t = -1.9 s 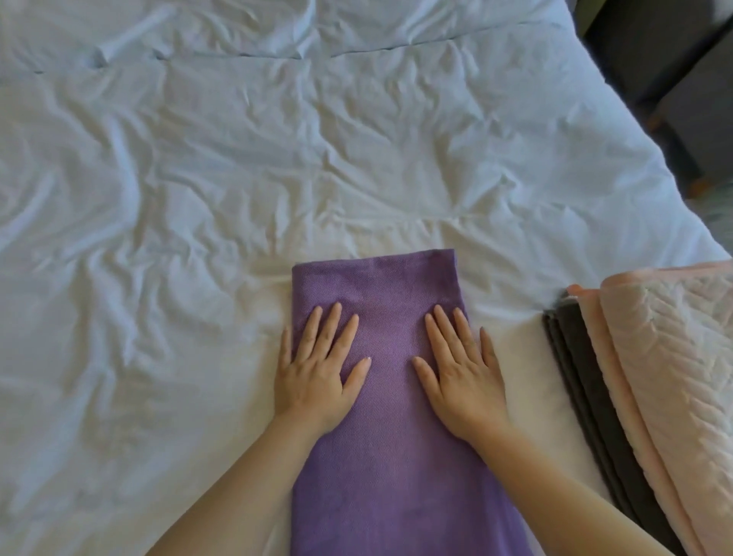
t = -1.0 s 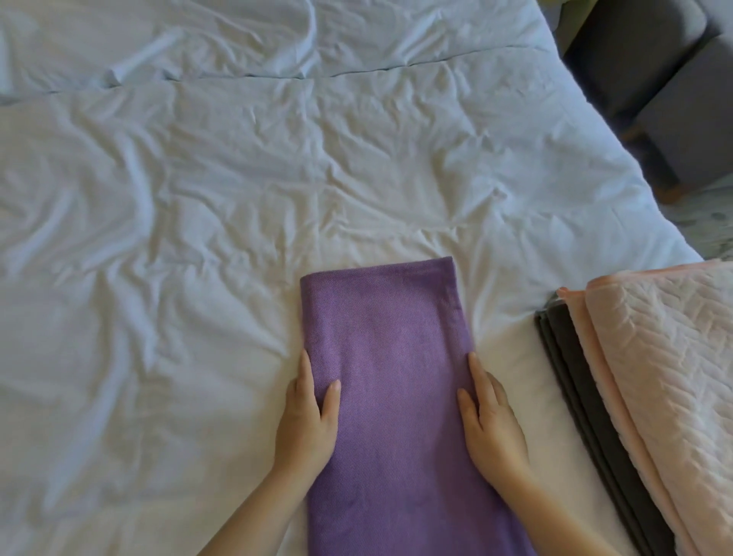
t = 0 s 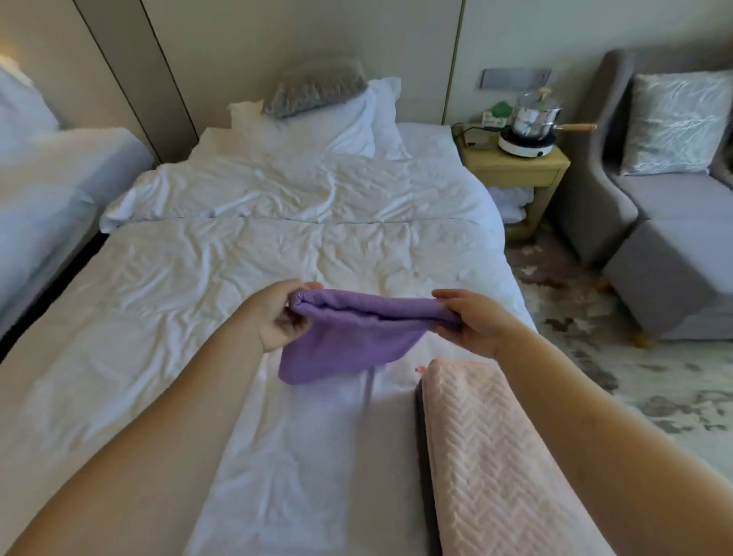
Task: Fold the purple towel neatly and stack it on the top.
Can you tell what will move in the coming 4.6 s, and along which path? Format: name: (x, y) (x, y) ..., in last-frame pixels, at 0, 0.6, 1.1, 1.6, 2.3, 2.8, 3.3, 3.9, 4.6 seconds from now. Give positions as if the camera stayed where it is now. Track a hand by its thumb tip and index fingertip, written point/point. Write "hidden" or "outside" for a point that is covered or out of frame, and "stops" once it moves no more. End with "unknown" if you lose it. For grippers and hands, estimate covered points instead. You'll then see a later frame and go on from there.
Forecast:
purple towel: (361, 329) (496, 254) (545, 456) (535, 500) (534, 505) (510, 464) (511, 452) (499, 487) (499, 487)
left hand: (309, 294)/(320, 289) (446, 232)/(454, 224) (498, 519)/(510, 493) outside (455, 474)/(420, 457) (452, 349)/(449, 352) (460, 347)/(456, 338) (480, 406)/(469, 373) (506, 539)/(491, 486)
right hand: (443, 309)/(428, 295) (599, 230)/(584, 216) (700, 533)/(675, 494) outside (623, 490)/(623, 472) (538, 355)/(542, 355) (547, 352)/(551, 337) (508, 399)/(523, 373) (559, 543)/(566, 497)

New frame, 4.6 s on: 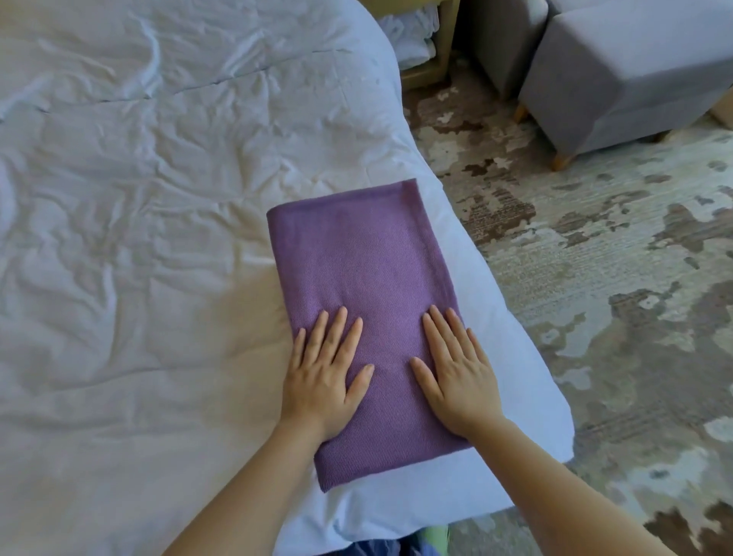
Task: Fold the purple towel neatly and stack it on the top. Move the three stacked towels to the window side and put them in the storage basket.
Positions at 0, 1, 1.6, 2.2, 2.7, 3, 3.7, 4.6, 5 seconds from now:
purple towel: (378, 327) (378, 327) (379, 326) (371, 331) (359, 324) (365, 327) (419, 296) outside outside
pink herringbone towel: hidden hidden hidden hidden hidden hidden (409, 364) (643, 404) (665, 364)
dark gray towel: hidden hidden hidden hidden hidden hidden (323, 401) outside outside
left hand: (368, 369)/(356, 326) (364, 269)/(387, 236) (371, 228)/(380, 200) (342, 233)/(336, 261) (304, 229)/(305, 260) (318, 231)/(320, 258) (285, 135)/(299, 209) outside outside
right hand: (415, 356)/(428, 313) (428, 380)/(488, 394) (424, 372)/(486, 407) (432, 388)/(464, 409) (432, 382)/(434, 383) (442, 385)/(448, 402) (611, 411)/(641, 405) unknown

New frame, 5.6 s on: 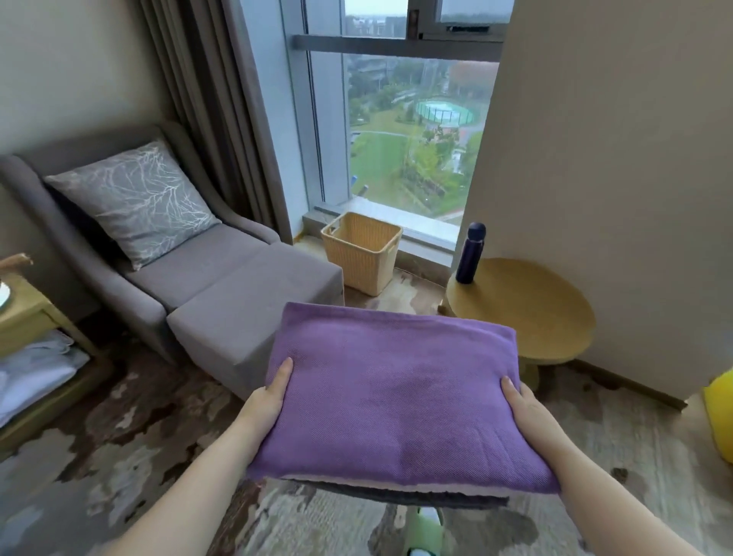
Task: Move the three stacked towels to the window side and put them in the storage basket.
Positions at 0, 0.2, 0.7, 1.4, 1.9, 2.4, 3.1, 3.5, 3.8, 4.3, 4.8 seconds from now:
purple towel: (399, 397) (405, 319) (397, 232) (367, 177) (378, 160) (380, 169) (362, 222) (361, 244) (363, 253) (362, 261) (362, 255)
pink herringbone towel: (395, 486) (407, 382) (401, 270) (364, 199) (382, 175) hidden hidden (349, 224) hidden hidden hidden
dark gray towel: (401, 498) (408, 390) (399, 275) (364, 201) (380, 176) (377, 183) hidden hidden hidden hidden hidden
left hand: (288, 355)/(292, 387) (316, 285)/(313, 312) (335, 206)/(329, 228) (333, 152)/(325, 163) (364, 149)/(345, 149) (369, 162)/(355, 156) (355, 216)/(348, 210) (353, 239)/(346, 231) (355, 248)/(348, 241) (352, 254)/(343, 248) (339, 252)/(358, 240)
right hand: (501, 373)/(502, 372) (484, 300)/(487, 309) (451, 216)/(452, 223) (404, 165)/(410, 175) (393, 153)/(407, 158) (391, 164)/(408, 167) (370, 220)/(386, 221) (369, 243)/(382, 243) (371, 252)/(384, 253) (373, 262)/(387, 266) (371, 264)/(382, 250)

